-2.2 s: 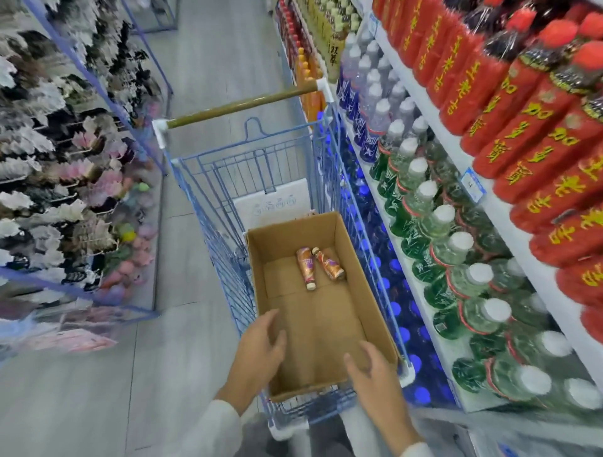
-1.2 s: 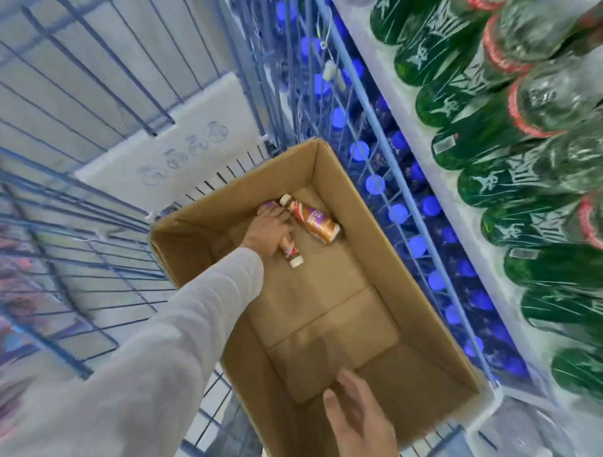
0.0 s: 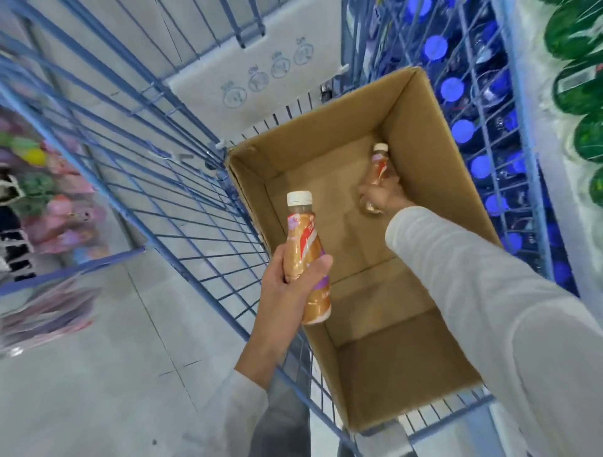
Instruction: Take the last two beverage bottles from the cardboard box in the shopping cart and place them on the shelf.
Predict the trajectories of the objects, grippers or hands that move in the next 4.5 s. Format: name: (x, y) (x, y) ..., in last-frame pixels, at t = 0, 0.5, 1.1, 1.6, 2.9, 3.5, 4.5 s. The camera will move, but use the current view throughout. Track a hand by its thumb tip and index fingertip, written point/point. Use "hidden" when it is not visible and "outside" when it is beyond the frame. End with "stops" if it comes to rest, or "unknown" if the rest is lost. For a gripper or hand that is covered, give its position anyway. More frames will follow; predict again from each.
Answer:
Nescafe coffee bottle with purple label: (307, 260) (328, 320) hidden hidden hidden hidden hidden
Nescafe coffee bottle with purple label: (376, 179) (449, 263) hidden hidden hidden hidden hidden
left hand: (330, 260)/(318, 246) (378, 312)/(340, 262) unknown
right hand: (358, 189)/(375, 177) (413, 280)/(431, 252) unknown

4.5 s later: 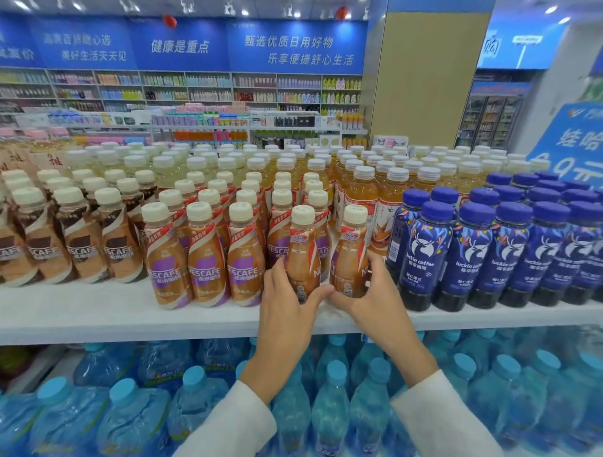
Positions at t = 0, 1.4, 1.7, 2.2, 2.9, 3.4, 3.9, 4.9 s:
Nescafe coffee bottle with purple label: (303, 254) (304, 259) (288, 261) (282, 255) stops
Nescafe coffee bottle with purple label: (351, 253) (349, 258) (328, 258) (320, 252) stops
left hand: (331, 283)/(285, 252) (320, 293)/(284, 270) (303, 294)/(272, 276) (296, 292)/(269, 277) (297, 295)/(270, 277) (191, 278)/(146, 239) (201, 280)/(187, 246) (188, 266)/(181, 236)
right hand: (323, 290)/(353, 248) (336, 297)/(357, 264) (316, 296)/(334, 262) (309, 289)/(328, 256) (306, 290)/(323, 257) (288, 269)/(320, 223) (286, 266)/(310, 233) (287, 265)/(309, 238)

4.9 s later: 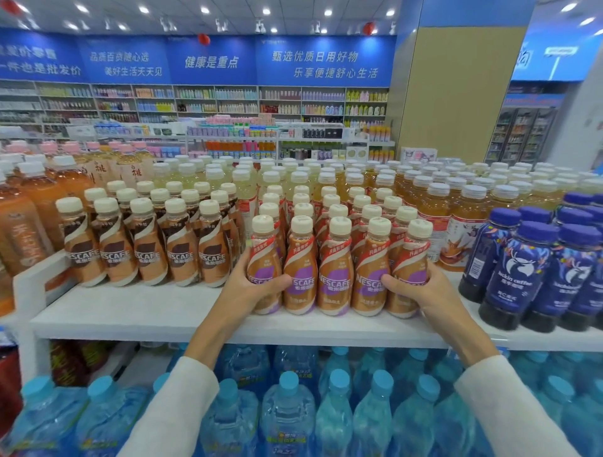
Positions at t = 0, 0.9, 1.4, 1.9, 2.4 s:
left hand: (295, 276)/(273, 246) (255, 237)/(274, 245) (256, 240)/(273, 248) (293, 294)/(268, 250) (294, 297)/(270, 252)
right hand: (383, 279)/(395, 253) (430, 225)/(404, 226) (431, 226)/(408, 228) (391, 284)/(406, 245) (382, 296)/(402, 254)

